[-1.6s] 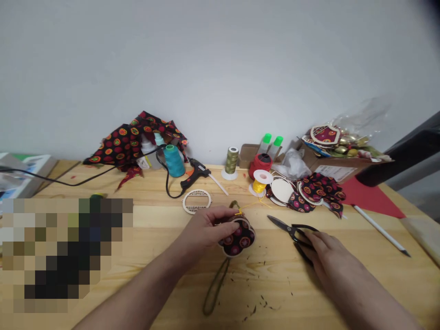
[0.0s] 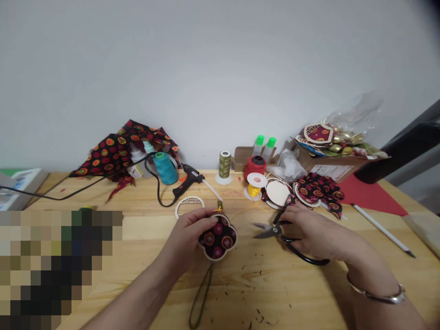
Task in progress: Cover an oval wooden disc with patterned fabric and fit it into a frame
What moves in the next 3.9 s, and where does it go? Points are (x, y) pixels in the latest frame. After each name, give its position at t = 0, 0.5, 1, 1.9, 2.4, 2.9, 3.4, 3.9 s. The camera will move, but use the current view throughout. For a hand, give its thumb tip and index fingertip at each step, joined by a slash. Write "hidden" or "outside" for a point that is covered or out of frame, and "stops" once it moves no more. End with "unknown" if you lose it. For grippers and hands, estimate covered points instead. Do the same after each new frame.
flower-shaped fabric ornament with green cord and tassel: (218, 237) (222, 245) (224, 248) (227, 252) (227, 252) (226, 252) (226, 254) (224, 255)
left hand: (221, 218)/(222, 215) (227, 227)/(230, 223) (232, 233)/(237, 227) (235, 235)/(240, 230) (234, 232)/(239, 230) (235, 234)/(240, 232) (232, 234)/(236, 237) (232, 232)/(235, 235)
right hand: (291, 239)/(277, 228) (278, 225)/(269, 222) (241, 219)/(237, 225) (243, 225)/(238, 229) (242, 223)/(237, 226) (242, 226)/(236, 230) (240, 229)/(233, 234) (237, 230)/(234, 233)

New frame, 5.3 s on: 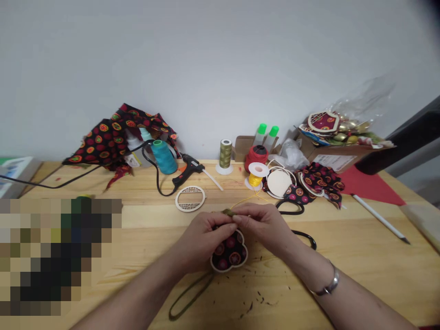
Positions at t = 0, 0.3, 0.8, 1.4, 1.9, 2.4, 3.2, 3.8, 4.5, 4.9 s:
flower-shaped fabric ornament with green cord and tassel: (228, 249) (233, 244) (229, 240) (228, 239) (227, 239) (227, 240) (226, 239) (229, 241) (224, 243) (222, 233)
left hand: (238, 226)/(237, 239) (242, 232)/(247, 228) (237, 221)/(240, 218) (236, 223)/(240, 221) (235, 221)/(238, 218) (238, 223)/(241, 221) (234, 219)/(236, 214) (234, 220)/(236, 215) (230, 223)/(236, 224) (220, 213)/(226, 214)
right hand: (232, 219)/(230, 223) (237, 212)/(238, 216) (244, 212)/(240, 218) (238, 217)/(235, 220) (239, 216)/(237, 218) (236, 217)/(236, 221) (251, 208)/(237, 197) (254, 201)/(247, 203) (246, 199)/(243, 199) (247, 201)/(251, 173)

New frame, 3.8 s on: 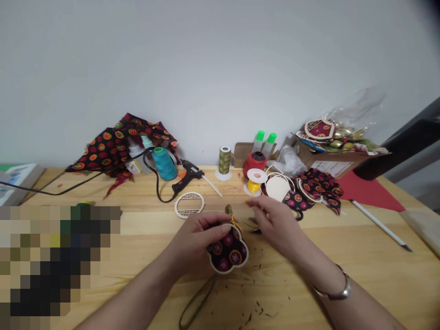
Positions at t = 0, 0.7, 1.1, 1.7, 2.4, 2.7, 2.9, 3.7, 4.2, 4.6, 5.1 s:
flower-shaped fabric ornament with green cord and tassel: (228, 248) (223, 251) (221, 241) (220, 240) (217, 241) (215, 240) (213, 237) (202, 203) stops
black-handled scissors: (287, 227) (287, 227) (287, 227) (287, 227) (287, 227) (287, 227) (287, 227) (287, 227) (272, 235) (282, 238) (307, 257)
oval wooden lattice frame: (189, 204) (189, 204) (189, 204) (190, 202) (189, 205) (189, 194) (180, 192) (183, 197) (195, 203) (222, 221) (226, 238)
left hand: (233, 227)/(235, 222) (229, 229)/(235, 231) (219, 220)/(226, 220) (209, 209)/(212, 203) (201, 207)/(189, 189) (204, 198)/(182, 172) (200, 194)/(166, 165) (206, 201)/(172, 169) (216, 207)/(187, 174) (235, 232)/(220, 193) (235, 251)/(234, 211)
right hand: (253, 208)/(246, 210) (245, 206)/(242, 205) (245, 208)/(250, 179) (251, 207)/(246, 193) (223, 264)/(208, 240) (217, 256)/(202, 244) (212, 254)/(201, 238) (202, 213)/(201, 206) (274, 234)/(268, 219) (298, 239)/(283, 221) (328, 257)/(307, 233)

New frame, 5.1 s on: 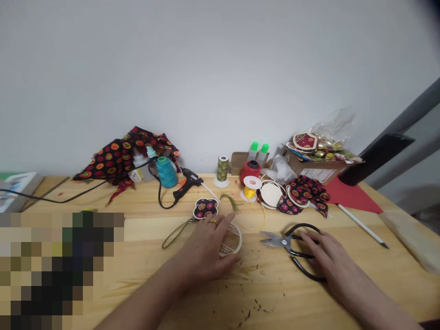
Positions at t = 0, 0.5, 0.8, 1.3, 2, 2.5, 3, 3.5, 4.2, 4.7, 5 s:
black-handled scissors: (294, 247) (325, 240) (346, 236) stops
oval wooden lattice frame: (227, 239) (224, 241) (220, 236) (225, 239) (227, 230) (231, 230) (234, 213) stops
round piece of black patterned fabric: (302, 189) (302, 189) (302, 188) (302, 179) (242, 214) (241, 254) (245, 230) (232, 228) (235, 228) (238, 224) (240, 233)
left hand: (234, 252)/(233, 216) (224, 255)/(236, 221) (219, 250)/(233, 221) (227, 252)/(235, 222) (232, 242)/(234, 212) (228, 242)/(237, 220) (226, 227)/(235, 213) (233, 227)/(237, 227) (231, 218)/(234, 225) (229, 216)/(229, 225) (231, 223)/(231, 233)

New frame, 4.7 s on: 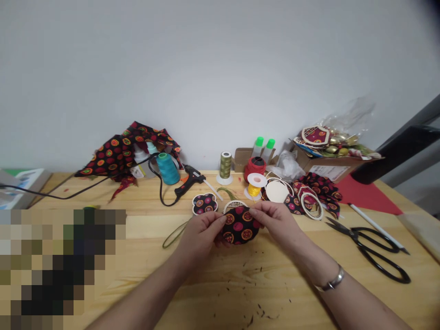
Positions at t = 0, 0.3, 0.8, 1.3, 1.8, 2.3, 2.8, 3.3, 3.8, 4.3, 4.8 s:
round piece of black patterned fabric: (240, 225) (242, 235) (248, 249) (249, 246) (248, 245) (257, 234) (251, 240) (249, 244) (256, 233) (236, 227) (238, 226)
left hand: (231, 216)/(230, 225) (233, 223)/(233, 233) (237, 232)/(239, 242) (237, 234)/(236, 242) (228, 233)/(230, 243) (233, 232)/(234, 247) (235, 233)/(238, 244) (229, 232)/(232, 235) (225, 228)/(227, 241) (229, 217)/(245, 225) (235, 227)/(244, 218)
right hand: (248, 210)/(249, 218) (245, 219)/(242, 219) (241, 227)/(243, 234) (241, 226)/(243, 233) (241, 227)/(244, 233) (249, 216)/(252, 222) (243, 224)/(246, 232) (242, 226)/(244, 233) (249, 213)/(253, 219) (246, 239)/(241, 242) (248, 207)/(244, 219)

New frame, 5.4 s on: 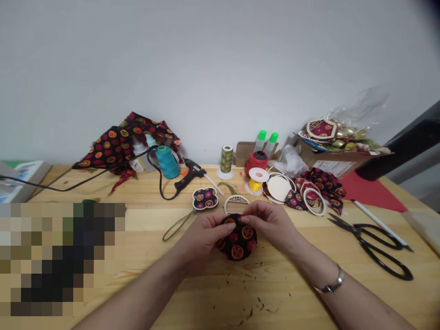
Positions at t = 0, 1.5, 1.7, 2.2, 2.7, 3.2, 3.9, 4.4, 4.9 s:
black-handled scissors: (366, 238) (366, 238) (366, 238) (366, 238) (365, 241) (366, 244) (248, 223) stops
round piece of black patterned fabric: (238, 237) (237, 243) (239, 250) (237, 239) (230, 231) (227, 230) (224, 227) (223, 226) (223, 230)
left hand: (238, 226)/(245, 224) (241, 227)/(247, 235) (246, 237)/(251, 247) (244, 228)/(247, 235) (235, 220)/(240, 219) (231, 215)/(236, 214) (228, 212)/(233, 211) (228, 212)/(229, 208) (230, 215)/(229, 212)
right hand: (243, 217)/(245, 218) (244, 221)/(240, 219) (238, 226)/(240, 231) (270, 206)/(262, 202) (377, 247)/(359, 237) (376, 252)/(358, 241) (240, 229)/(241, 213) (247, 227)/(247, 215) (248, 229)/(247, 218)

